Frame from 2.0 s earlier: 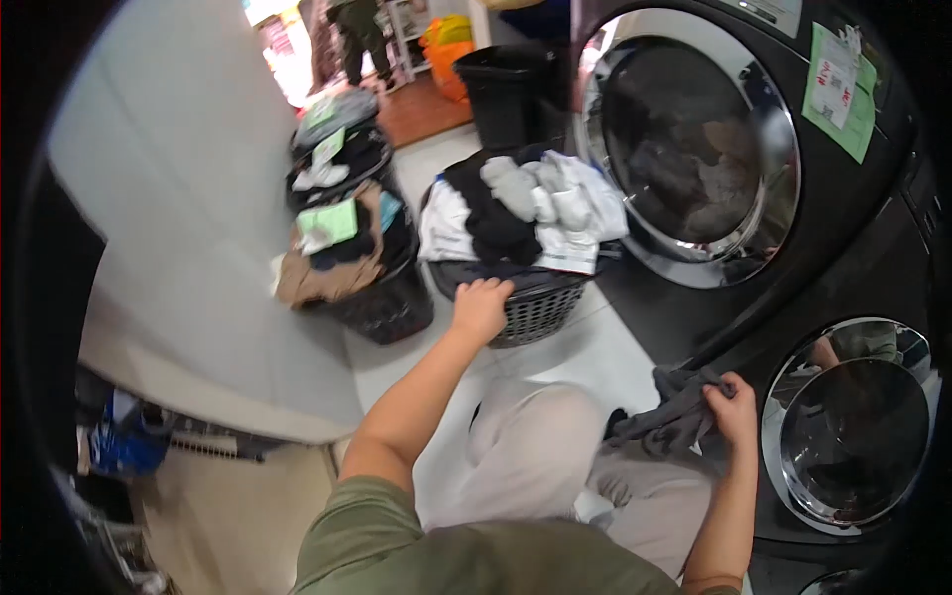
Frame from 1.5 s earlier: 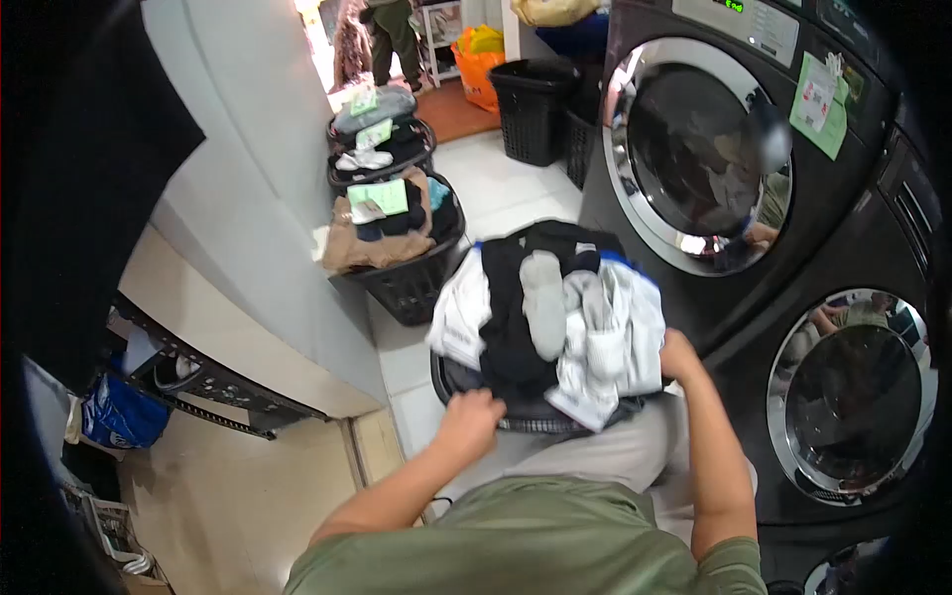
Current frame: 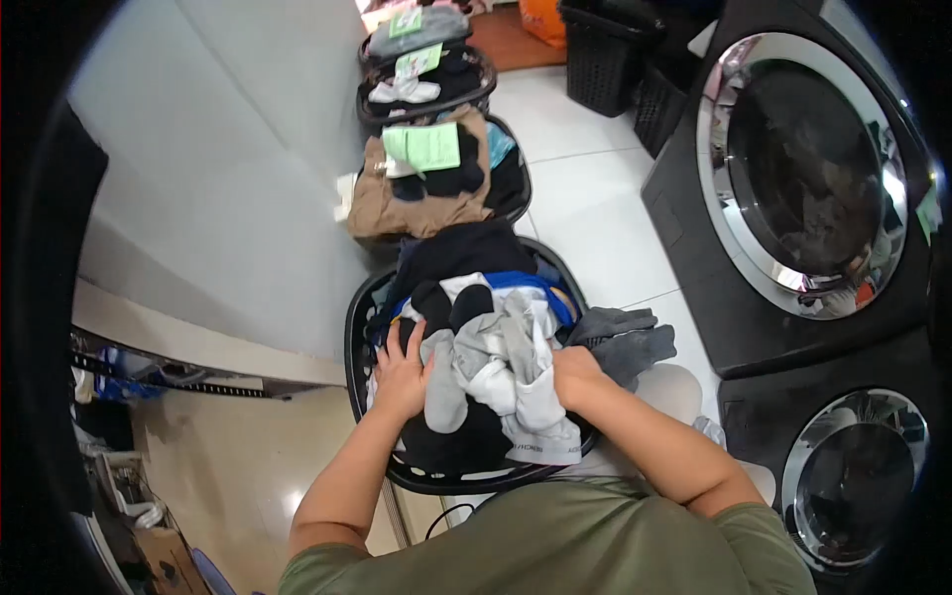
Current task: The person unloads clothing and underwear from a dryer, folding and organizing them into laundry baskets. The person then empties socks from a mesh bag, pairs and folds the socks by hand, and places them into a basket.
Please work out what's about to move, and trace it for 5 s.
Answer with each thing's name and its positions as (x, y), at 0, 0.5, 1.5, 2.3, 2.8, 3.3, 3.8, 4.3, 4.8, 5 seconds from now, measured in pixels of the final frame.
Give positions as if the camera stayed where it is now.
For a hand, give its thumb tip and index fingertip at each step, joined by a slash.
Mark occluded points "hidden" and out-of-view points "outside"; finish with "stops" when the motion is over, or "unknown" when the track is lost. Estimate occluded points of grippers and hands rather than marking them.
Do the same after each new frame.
black laundry basket of folded black and white clothes: (469, 357) (491, 368) stops
bunch of dark gray socks: (622, 342) (622, 342) (622, 342) (622, 342) (671, 359) (710, 361) (723, 376) (723, 381) (739, 387) (729, 395)
left hand: (435, 357)/(419, 321) (477, 219)/(451, 181) (482, 277)/(472, 257) (512, 416)/(504, 366) (562, 432)/(562, 378) (519, 447)/(522, 401) (471, 430)/(403, 388) (555, 465)/(572, 425) (779, 457)/(785, 409) (782, 456)/(788, 426)
right hand: (552, 378)/(550, 352) (619, 412)/(603, 347) (640, 422)/(628, 359) (575, 360)/(552, 295) (745, 387)/(740, 348) (768, 387)/(776, 349) (779, 390)/(785, 353) (785, 408)/(787, 384) (844, 415)/(833, 387) (813, 421)/(815, 401)

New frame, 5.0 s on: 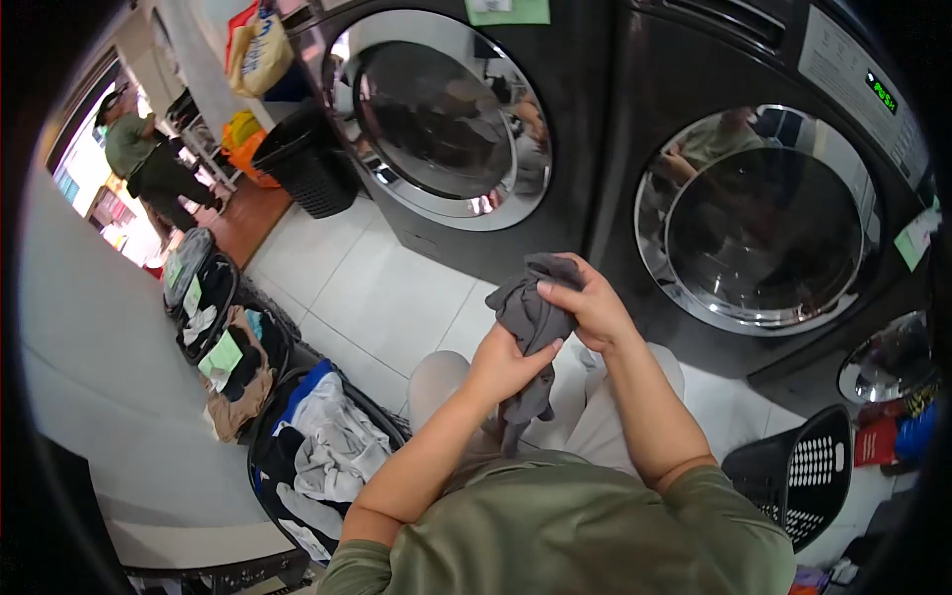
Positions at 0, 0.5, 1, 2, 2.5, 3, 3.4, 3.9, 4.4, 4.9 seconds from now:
bunch of dark gray socks: (531, 320) (589, 281) (570, 331) (632, 379) (628, 379) (658, 389) (707, 432) (713, 415) (646, 342) (572, 282)
white mesh bag: (591, 358) (591, 358) hidden hidden (643, 370) (703, 421) (711, 542) outside hidden hidden
left hand: (553, 336)/(540, 307) (454, 288)/(441, 256) (494, 335)/(544, 321) (566, 424)/(558, 348) (640, 405)/(635, 346) (660, 399)/(676, 360) (709, 445)/(731, 417) (727, 422)/(732, 399) (647, 331)/(673, 338) (493, 258)/(509, 269)
right hand: (546, 281)/(543, 262) (626, 238)/(611, 232) (663, 259)/(641, 253) (688, 370)/(696, 344) (640, 406)/(661, 381) (705, 432)/(711, 418) (697, 543)/(706, 534) outside (671, 436)/(686, 410) (671, 282)/(669, 274)

